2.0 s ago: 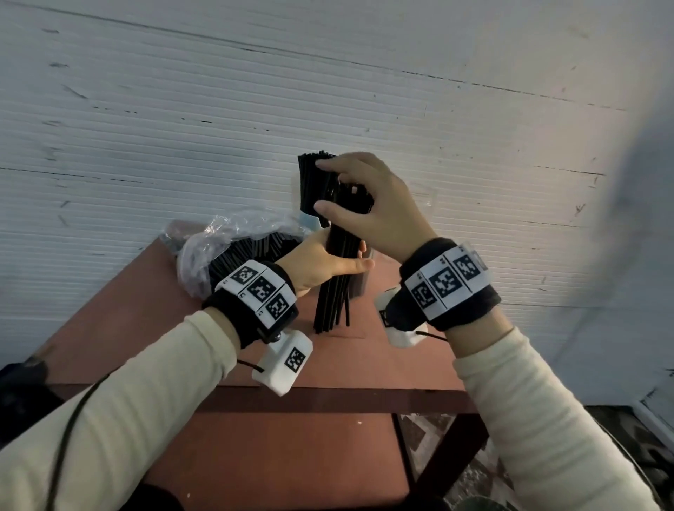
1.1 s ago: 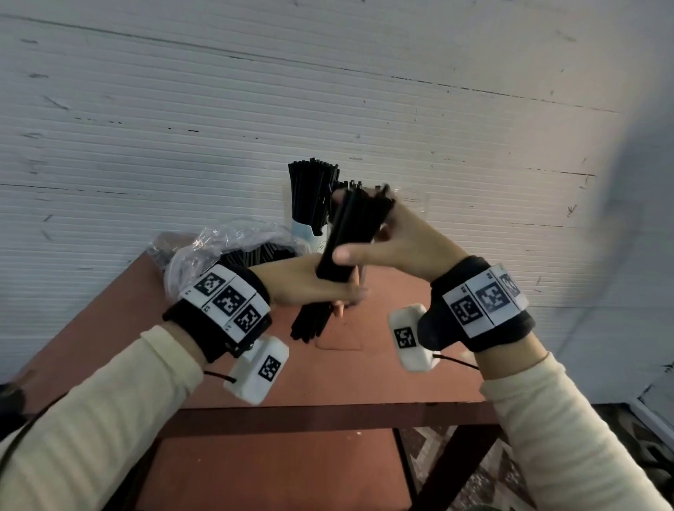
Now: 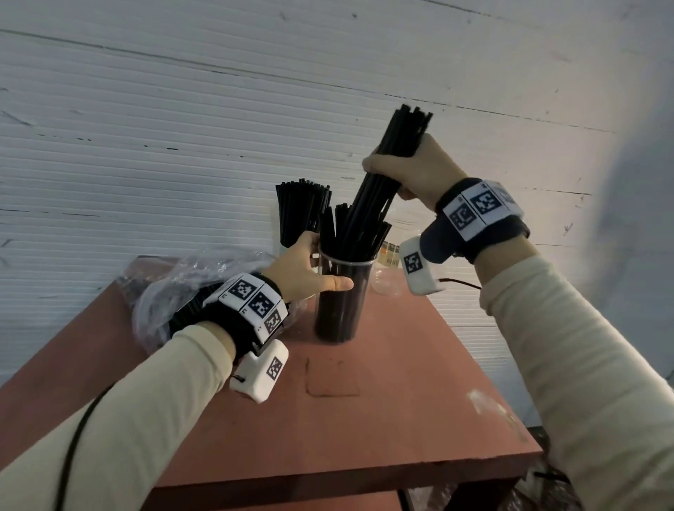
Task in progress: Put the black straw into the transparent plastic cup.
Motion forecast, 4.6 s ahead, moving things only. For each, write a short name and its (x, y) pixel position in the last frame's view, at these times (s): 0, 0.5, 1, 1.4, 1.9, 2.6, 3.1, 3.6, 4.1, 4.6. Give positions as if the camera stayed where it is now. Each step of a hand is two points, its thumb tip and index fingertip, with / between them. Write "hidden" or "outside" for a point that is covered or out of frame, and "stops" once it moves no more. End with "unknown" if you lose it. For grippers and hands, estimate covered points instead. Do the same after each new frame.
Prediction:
bundle of black straws: (381, 184) (349, 237) hidden hidden hidden hidden hidden hidden hidden hidden
bundle of black straws: hidden hidden hidden hidden (198, 316) (210, 314) (210, 316) (227, 300) (291, 307) (337, 232)
clear plastic bag of straws: (190, 295) (190, 295) (190, 295) (190, 295) (181, 324) (189, 318) (193, 320) (198, 323) (186, 299) (186, 299)
left hand: (351, 282)/(330, 240) (351, 281)/(326, 239) (354, 287)/(328, 236) (261, 254)/(266, 226) (176, 304)/(204, 270) (169, 288)/(187, 249) (168, 293)/(192, 251) (205, 310)/(210, 249) (288, 311)/(287, 305) (370, 253)/(353, 256)
right hand: (362, 165)/(376, 166) (341, 201)/(367, 153) (328, 221)/(323, 203) (281, 238)/(272, 241) (179, 330)/(182, 308) (218, 331)/(194, 316) (219, 331)/(196, 312) (259, 326)/(229, 311) (306, 337)/(273, 302) (368, 139)/(361, 96)

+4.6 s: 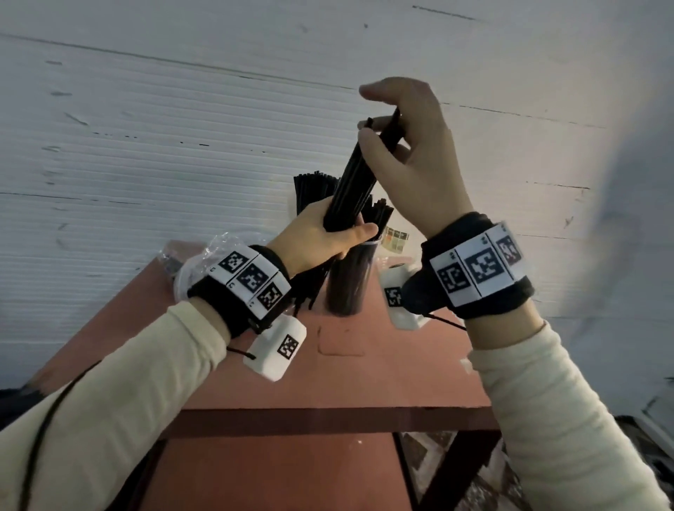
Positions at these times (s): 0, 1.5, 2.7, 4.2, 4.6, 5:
bundle of black straws: (345, 209) (410, 177) (354, 219) hidden hidden hidden
bundle of black straws: hidden hidden hidden (227, 286) (230, 290) (241, 277)
clear plastic bag of straws: (216, 263) (216, 263) (216, 263) (230, 281) stops
left hand: (373, 228)/(359, 231) (379, 248)/(330, 199) (366, 255)/(347, 221) (205, 266)/(229, 242) (198, 266)/(221, 234) (201, 267)/(223, 236)
right hand: (369, 134)/(364, 100) (394, 159)/(409, 166) (351, 194)/(344, 175) (218, 296)/(233, 286) (231, 300)/(216, 287) (246, 294)/(231, 283)

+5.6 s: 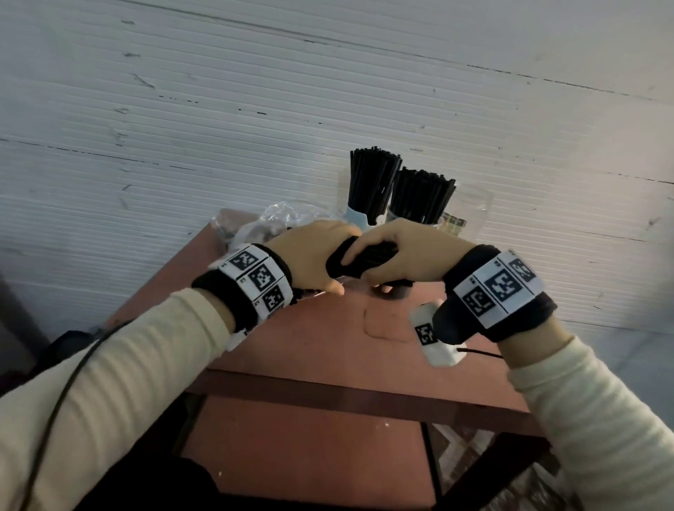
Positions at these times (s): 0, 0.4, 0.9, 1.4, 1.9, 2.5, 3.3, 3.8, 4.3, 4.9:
bundle of black straws: (353, 257) (402, 215) (393, 259) (399, 264) (422, 255) (478, 144) (440, 168) (429, 176) (421, 196) (425, 187)
left hand: (347, 291)/(361, 246) (407, 233)/(400, 228) (423, 270)/(422, 248) (433, 283)/(414, 300) (456, 296)/(428, 301) (421, 244)/(403, 197) (418, 244)/(401, 203) (422, 243)/(394, 201) (414, 244)/(391, 205) (411, 243)/(388, 204)
right hand: (364, 277)/(343, 264) (424, 200)/(416, 167) (390, 213)/(381, 198) (399, 217)/(398, 205) (391, 254)/(398, 246) (470, 116)/(477, 119) (420, 154)/(433, 144) (434, 143)/(439, 118) (417, 199)/(423, 181) (426, 129)/(420, 119)

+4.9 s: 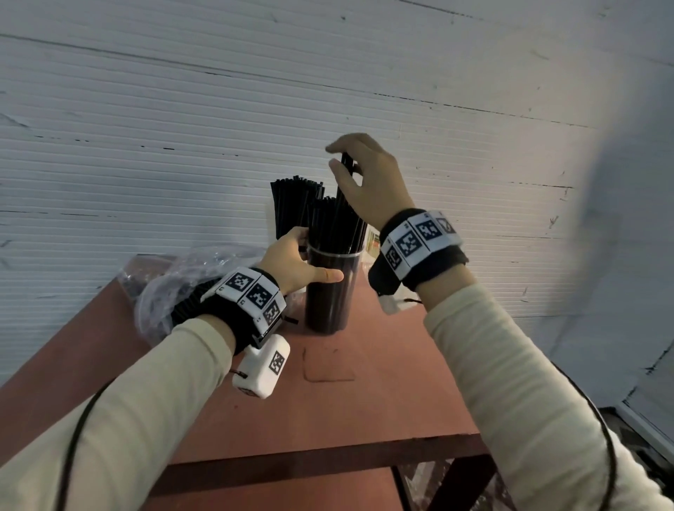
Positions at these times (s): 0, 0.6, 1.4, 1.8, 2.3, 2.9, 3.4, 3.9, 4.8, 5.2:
right hand: (336, 159)/(330, 149) (344, 184)/(340, 153) (350, 182)/(345, 169) (351, 185)/(357, 167) (351, 193)/(348, 213) (344, 194)/(344, 165) (351, 202)/(348, 163) (353, 222)/(358, 225) (350, 224)/(352, 214) (362, 209)/(358, 218)

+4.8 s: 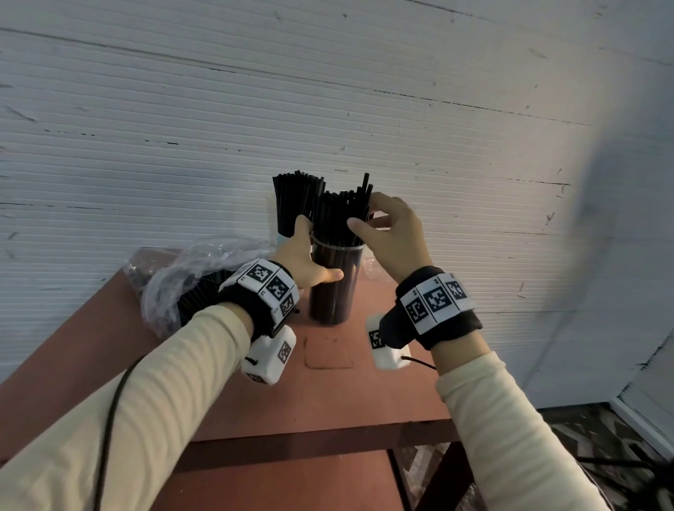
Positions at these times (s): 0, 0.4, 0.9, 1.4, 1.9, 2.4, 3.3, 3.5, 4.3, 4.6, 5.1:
transparent plastic cup: (335, 282) (335, 282) (335, 282) (335, 282) (335, 282) (335, 282) (346, 274) (355, 249) (337, 247) (331, 243) (331, 243)
light blue cup of straws: (294, 223) (294, 223) (294, 223) (294, 223) (294, 223) (294, 223) (302, 237) (300, 236) (299, 229) (299, 231) (299, 235)
clear plastic jar with label: (374, 253) (374, 253) (374, 253) (374, 253) (374, 253) (374, 253) (374, 253) (374, 253) (374, 253) (374, 253) (389, 231)
left hand: (340, 270)/(315, 232) (341, 273)/(315, 234) (341, 273)/(315, 235) (340, 273)/(315, 235) (341, 273)/(316, 235) (342, 273)/(317, 232) (305, 213)/(285, 186) (308, 216)/(261, 180) (319, 237)/(304, 229) (320, 238)/(303, 233) (299, 224)/(281, 211)
right hand: (350, 216)/(352, 207) (362, 202)/(358, 211) (357, 215)/(355, 222) (347, 229)/(357, 234) (352, 200)/(345, 196) (352, 220)/(355, 189) (337, 254)/(354, 224) (346, 229)/(373, 206) (332, 218)/(364, 206) (373, 207)/(419, 188) (383, 230)/(421, 211)

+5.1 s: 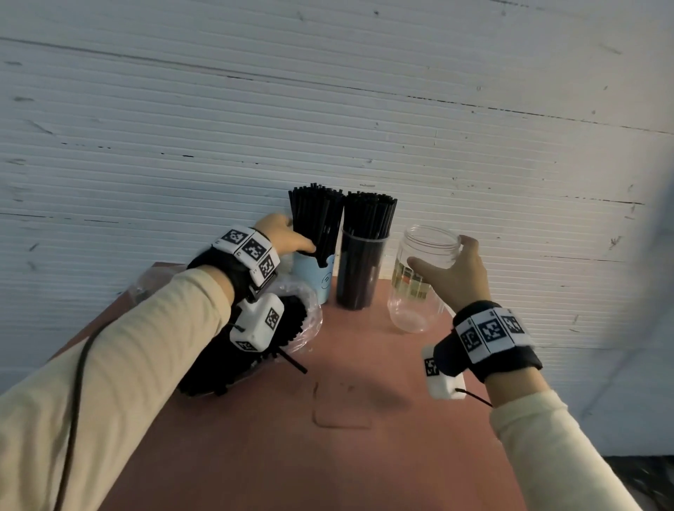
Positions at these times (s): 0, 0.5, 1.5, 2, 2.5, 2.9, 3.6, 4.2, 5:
bundle of black straws: hidden hidden hidden (224, 294) (214, 300) (228, 304) (292, 320) (313, 337) (326, 314)
clear plastic jar with label: (421, 279) (356, 308) (353, 296) stops
clear plastic bag of straws: (247, 332) (230, 339) (206, 329) (200, 311) (189, 306) (190, 323) (163, 337) stops
left hand: (315, 247)/(297, 230) (213, 310)/(231, 287) (179, 306)/(196, 260) (174, 290)/(197, 242) (166, 285)/(185, 232) (170, 307)/(182, 254) (291, 330)/(290, 321) (356, 356)/(351, 320) (366, 336)/(359, 341)
right hand: (412, 257)/(459, 235) (350, 279)/(403, 249) (270, 346)/(265, 336) (222, 306)/(249, 287) (228, 312)/(213, 301) (233, 317)/(222, 311) (290, 347)/(266, 329) (292, 272)/(285, 249) (301, 317)/(329, 238)

